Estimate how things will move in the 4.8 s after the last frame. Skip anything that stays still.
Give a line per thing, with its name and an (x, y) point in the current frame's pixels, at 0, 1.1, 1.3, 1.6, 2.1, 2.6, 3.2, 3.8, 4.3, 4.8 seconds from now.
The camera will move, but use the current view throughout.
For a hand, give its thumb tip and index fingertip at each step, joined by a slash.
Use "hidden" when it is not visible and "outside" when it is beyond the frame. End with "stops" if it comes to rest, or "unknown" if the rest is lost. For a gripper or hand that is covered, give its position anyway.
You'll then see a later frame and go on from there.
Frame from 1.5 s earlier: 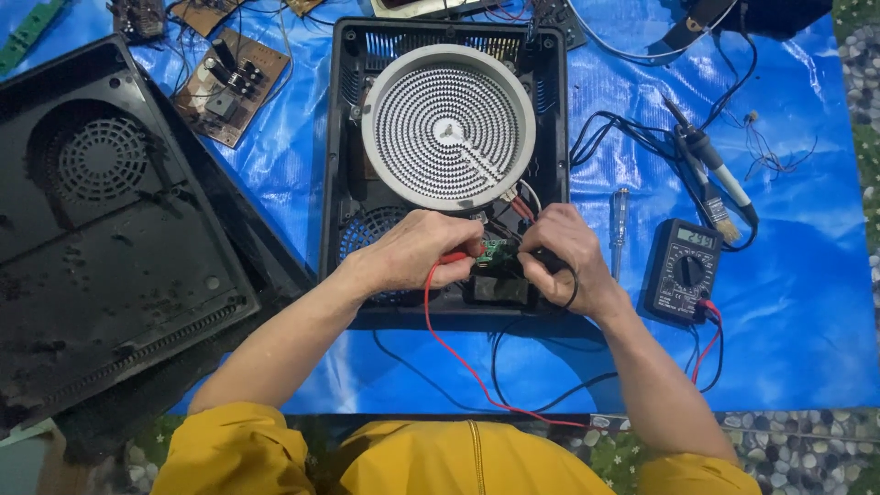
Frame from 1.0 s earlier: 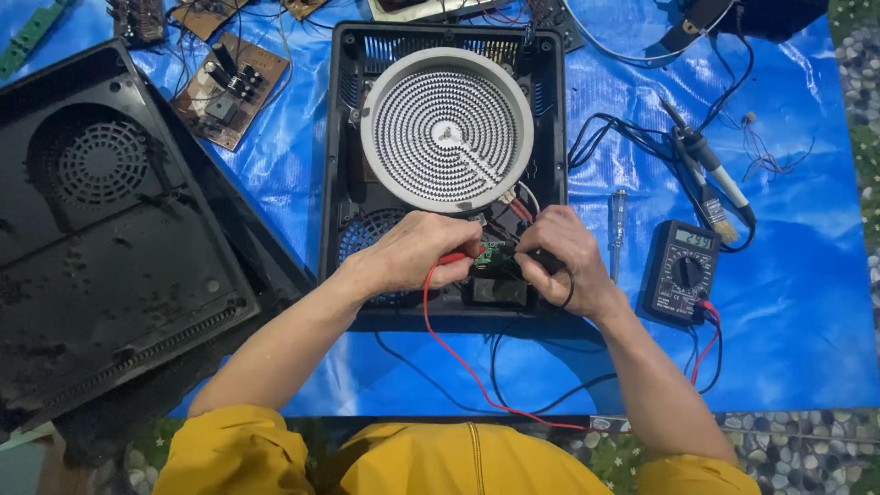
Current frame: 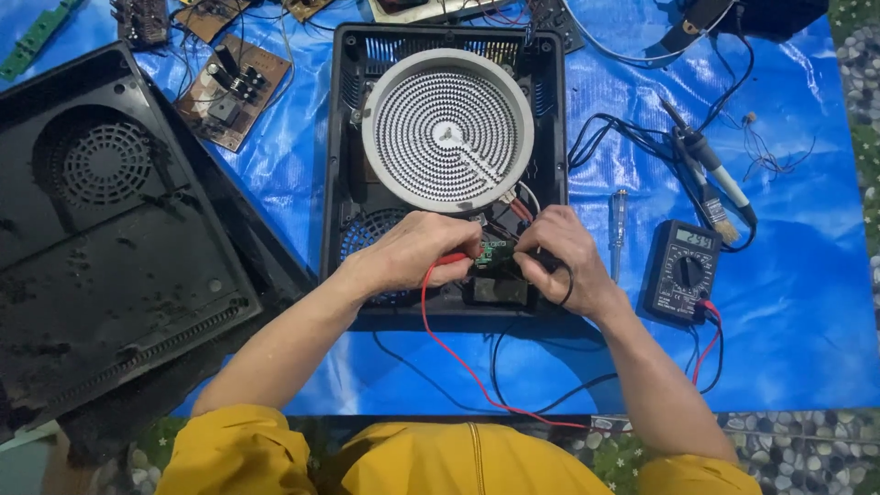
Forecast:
black multimeter probe: (542, 257) (541, 258) (541, 258) (560, 250) (724, 244) (710, 243) (648, 251) (533, 275) stops
right hand: (512, 251)/(519, 255) (515, 251)/(520, 257) (514, 252)/(521, 259) (534, 243)/(537, 246) (692, 236)/(694, 237) (669, 238)/(672, 239) (607, 239)/(607, 232) (512, 273)/(509, 270) (510, 266)/(513, 268) (505, 271)/(508, 271)

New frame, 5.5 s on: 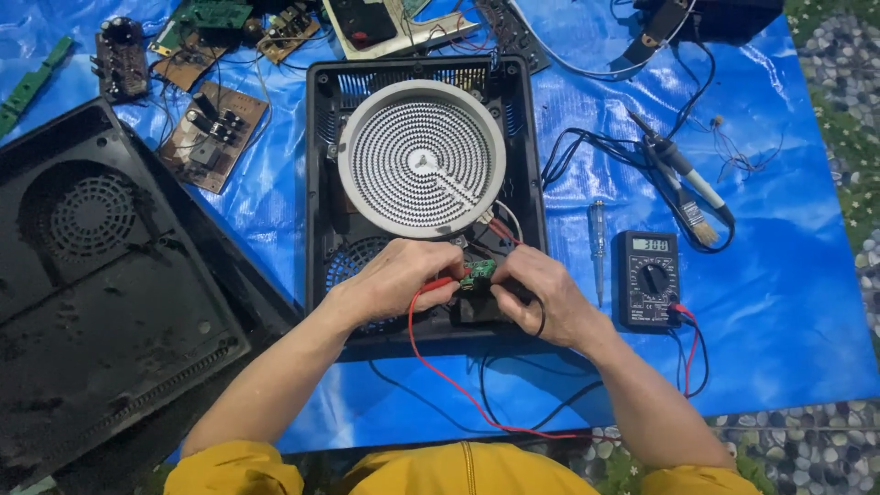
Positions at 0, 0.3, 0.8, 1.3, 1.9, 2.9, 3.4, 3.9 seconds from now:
red multimeter probe: (437, 283) (440, 284) (437, 279) (437, 279) (372, 162) (310, 132) (309, 146) (309, 149)
black multimeter probe: (516, 287) (517, 287) (518, 284) (515, 285) (521, 168) (514, 121) (513, 117) (529, 126)
left hand: (453, 287)/(452, 278) (458, 289)/(453, 280) (458, 283)/(453, 276) (456, 281)/(453, 276) (393, 160)/(392, 150) (320, 120)/(314, 118) (323, 131)/(323, 132) (327, 133)/(328, 134)
right hand: (492, 284)/(492, 285) (494, 284)/(495, 286) (497, 275)/(496, 279) (491, 277)/(493, 277) (498, 170)/(501, 162) (508, 121)/(513, 116) (507, 118)/(512, 113) (511, 119)/(519, 114)

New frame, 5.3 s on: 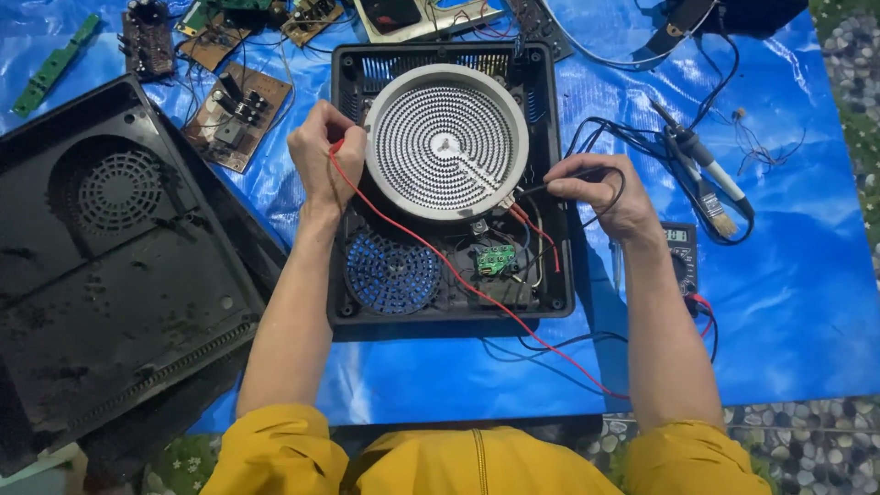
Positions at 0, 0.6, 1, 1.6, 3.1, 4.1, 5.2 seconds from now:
red multimeter probe: (337, 146) (338, 146) (338, 146) (339, 146) (440, 250) (451, 261) (452, 260)
black multimeter probe: (567, 179) (558, 178) (563, 178) (564, 184) (537, 208) (532, 223) (542, 216)
left hand: (352, 135)/(351, 134) (352, 135)/(354, 134) (353, 136)/(352, 135) (354, 135)/(355, 135) (462, 252)/(460, 251) (468, 269)/(467, 264) (471, 270)/(473, 261)
right hand: (545, 191)/(552, 179) (537, 187)/(544, 177) (550, 168)/(550, 177) (551, 180)/(549, 189) (513, 218)/(515, 220) (507, 241)/(508, 231) (523, 240)/(520, 228)

